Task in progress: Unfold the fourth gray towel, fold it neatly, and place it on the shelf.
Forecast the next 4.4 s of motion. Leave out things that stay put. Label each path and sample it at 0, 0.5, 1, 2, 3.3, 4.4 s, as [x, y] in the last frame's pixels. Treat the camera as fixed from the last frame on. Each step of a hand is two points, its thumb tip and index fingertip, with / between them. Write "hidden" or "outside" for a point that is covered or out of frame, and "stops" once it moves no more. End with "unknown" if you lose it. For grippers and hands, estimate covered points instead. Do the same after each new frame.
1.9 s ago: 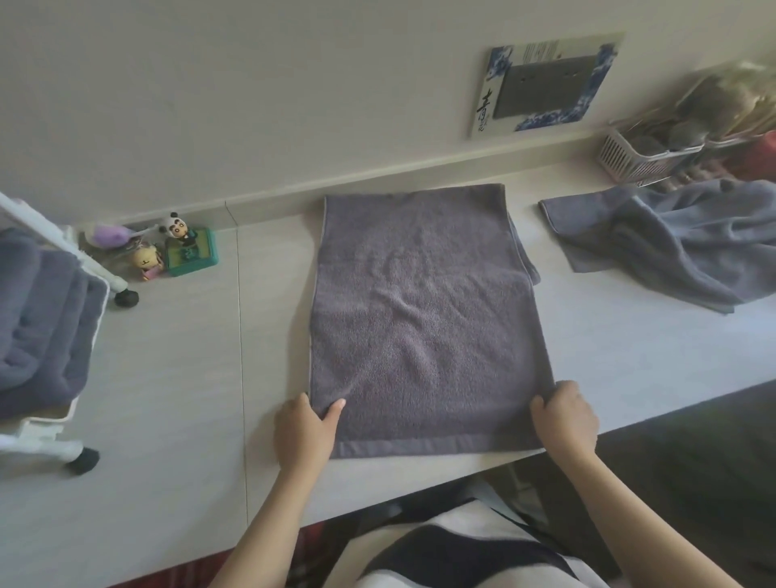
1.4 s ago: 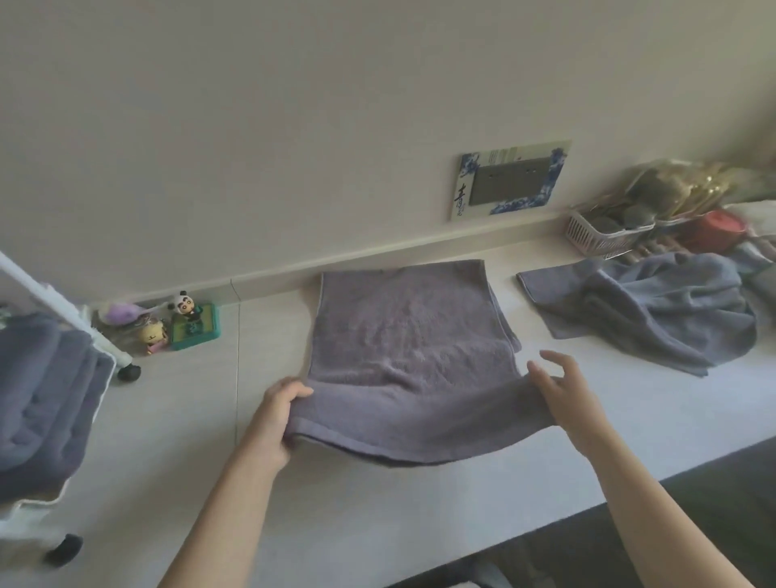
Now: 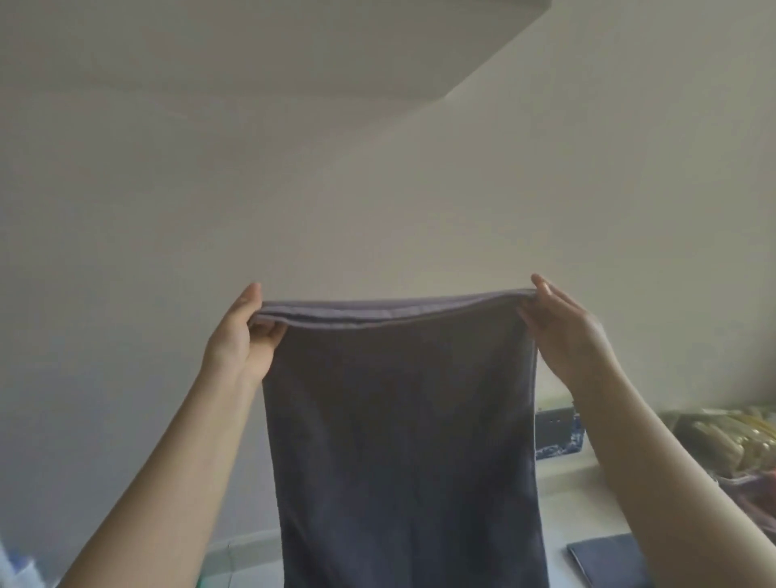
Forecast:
gray towel: [406, 467] [413, 545] outside outside outside outside
left hand: [265, 293]/[262, 284] [220, 506]/[225, 507] outside outside outside outside
right hand: [535, 291]/[527, 276] [651, 492]/[629, 464] outside outside outside outside

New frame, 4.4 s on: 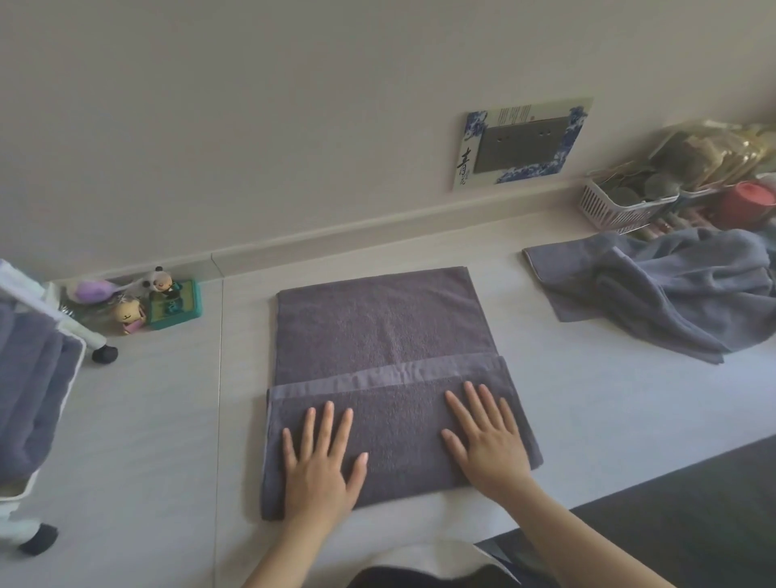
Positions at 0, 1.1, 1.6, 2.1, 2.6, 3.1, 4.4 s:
gray towel: [390, 388] [390, 378] [396, 386] [387, 370] [387, 368] [382, 367] [442, 352]
left hand: [363, 455]/[346, 421] [361, 447]/[354, 445] [354, 357]/[350, 360] [360, 326]/[345, 324] [364, 364]/[351, 332] [308, 353]/[295, 334] [427, 295]/[398, 291]
right hand: [448, 425]/[452, 397] [442, 438]/[450, 451] [431, 349]/[464, 358] [407, 317]/[420, 311] [411, 341]/[416, 323] [438, 325]/[444, 301] [493, 323]/[475, 323]

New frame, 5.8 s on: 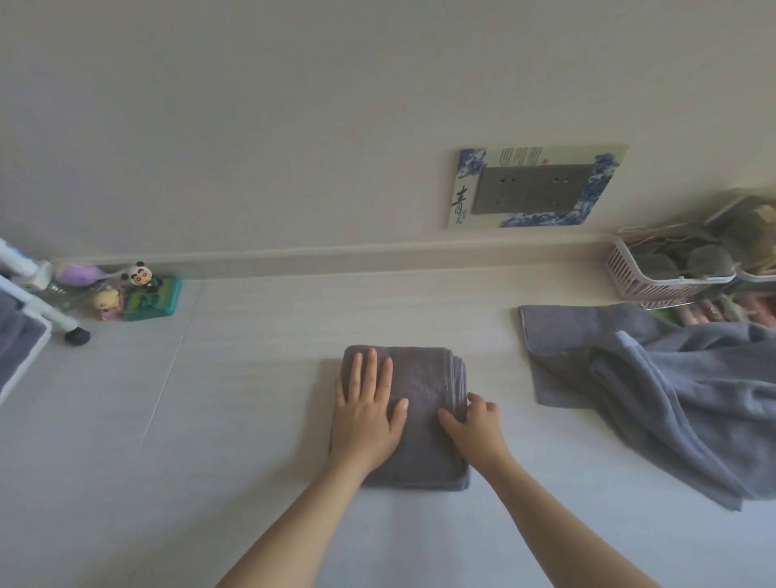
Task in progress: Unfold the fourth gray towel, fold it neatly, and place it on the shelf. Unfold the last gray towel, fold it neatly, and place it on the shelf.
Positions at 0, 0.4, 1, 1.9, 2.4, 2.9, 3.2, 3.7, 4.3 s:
gray towel: [407, 416] [386, 429] [204, 376] outside outside outside outside stops
left hand: [401, 402]/[384, 369] [344, 416]/[337, 417] [68, 401]/[77, 393] outside outside outside outside [271, 283]/[289, 280] [616, 347]/[641, 358]
right hand: [439, 409]/[467, 392] [408, 419]/[414, 433] [143, 399]/[173, 370] outside outside outside outside [324, 262]/[317, 259] [718, 395]/[723, 396]

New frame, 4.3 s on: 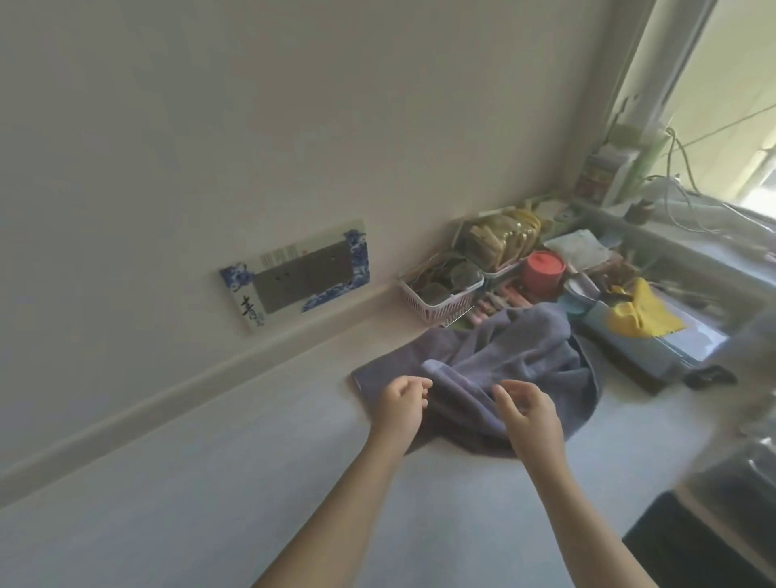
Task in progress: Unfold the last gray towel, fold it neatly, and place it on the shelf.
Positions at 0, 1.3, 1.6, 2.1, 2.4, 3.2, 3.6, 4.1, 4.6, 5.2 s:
gray towel: [491, 376] [476, 393] [422, 431] [325, 484] [252, 512] outside outside [233, 569] [283, 566] outside
left hand: [415, 385]/[434, 386] [282, 460]/[311, 441] [152, 553]/[180, 538] outside outside unknown
right hand: [492, 387]/[496, 386] [324, 423]/[307, 463] [151, 504]/[141, 540] outside outside outside outside [25, 492]/[37, 511] outside/[63, 551] outside

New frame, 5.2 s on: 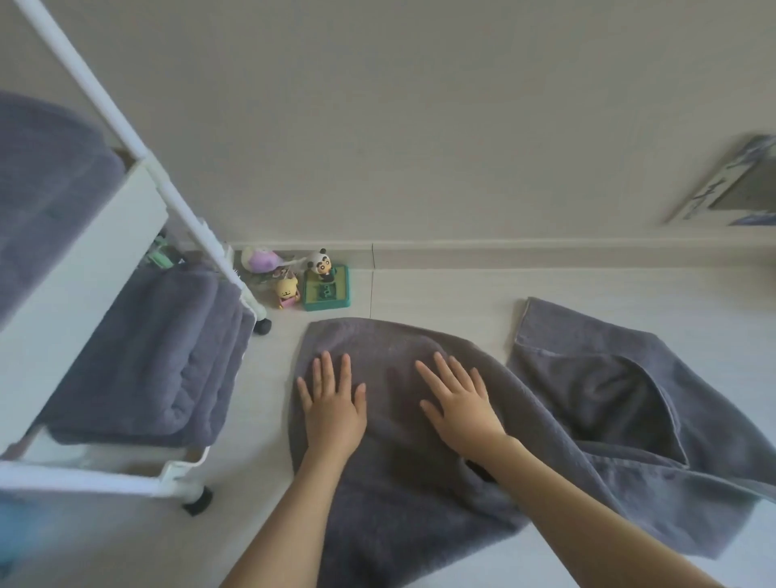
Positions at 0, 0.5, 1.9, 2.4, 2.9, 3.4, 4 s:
gray towel: [515, 436] [529, 436] [506, 436] [527, 453] [642, 441] [617, 416] [608, 432]
left hand: [359, 380]/[341, 352] [411, 458]/[383, 419] [614, 490]/[590, 459] [589, 338]/[570, 354] [589, 261]/[573, 291] [617, 299]/[603, 328] [732, 369]/[722, 383]
right hand: [423, 395]/[419, 360] [451, 430]/[451, 388] [689, 499]/[696, 523] [745, 418]/outside outside outside outside

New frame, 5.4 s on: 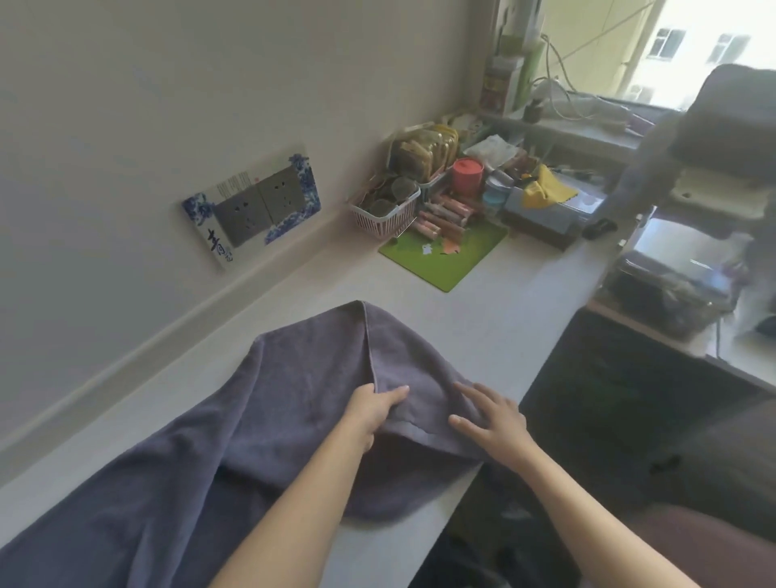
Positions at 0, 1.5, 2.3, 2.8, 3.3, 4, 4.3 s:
gray towel: [273, 455] [428, 290] [470, 280] [341, 388] [244, 516] [259, 505] [266, 494]
left hand: [408, 391]/[406, 391] [416, 158]/[421, 167] [426, 160]/[436, 164] [264, 226]/[290, 228] outside [43, 520]/[53, 528] [42, 521]/[42, 546]
right hand: [449, 415]/[450, 382] [524, 206]/[511, 228] [528, 167]/[523, 192] [373, 246]/[373, 275] outside/[41, 578] outside [95, 563]/[101, 549]

